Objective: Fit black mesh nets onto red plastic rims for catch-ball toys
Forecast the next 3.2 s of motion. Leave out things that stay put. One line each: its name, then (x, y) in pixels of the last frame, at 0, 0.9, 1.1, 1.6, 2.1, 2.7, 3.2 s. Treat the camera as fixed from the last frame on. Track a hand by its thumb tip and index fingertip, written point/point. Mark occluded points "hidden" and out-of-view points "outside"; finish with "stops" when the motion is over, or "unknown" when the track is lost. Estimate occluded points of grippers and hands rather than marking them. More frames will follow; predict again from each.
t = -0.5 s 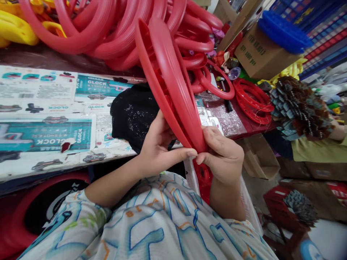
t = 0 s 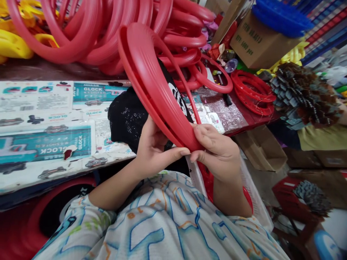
red plastic rim with black mesh net: (160, 88) (157, 97) (156, 102) (148, 109) (149, 171) (147, 184) (136, 180)
left hand: (190, 153)/(174, 112) (168, 154)/(154, 124) (153, 144)/(146, 129) (126, 143)/(120, 136) (104, 192)/(111, 178) (104, 198)/(118, 174) (147, 195)/(148, 169)
right hand: (185, 156)/(204, 127) (169, 156)/(162, 131) (156, 155)/(150, 138) (155, 155)/(157, 130) (191, 156)/(190, 145) (181, 172)/(177, 172) (174, 169)/(172, 168)

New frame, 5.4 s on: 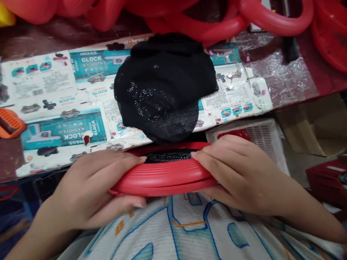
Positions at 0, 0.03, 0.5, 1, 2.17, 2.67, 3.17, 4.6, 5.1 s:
red plastic rim with black mesh net: (165, 169) (165, 169) (159, 167) (152, 171) (143, 179) (131, 182) (132, 179) (120, 174) (115, 179)
left hand: (142, 193)/(142, 159) (142, 193)/(142, 159) (151, 187)/(149, 164) (153, 200)/(147, 162) unknown
right hand: (196, 184)/(197, 160) (193, 185)/(195, 160) (173, 190)/(170, 149) (166, 196)/(162, 151) (181, 198)/(177, 154) (160, 213)/(161, 155) (154, 202)/(158, 152) (179, 169)/(180, 146) (158, 175)/(156, 153)

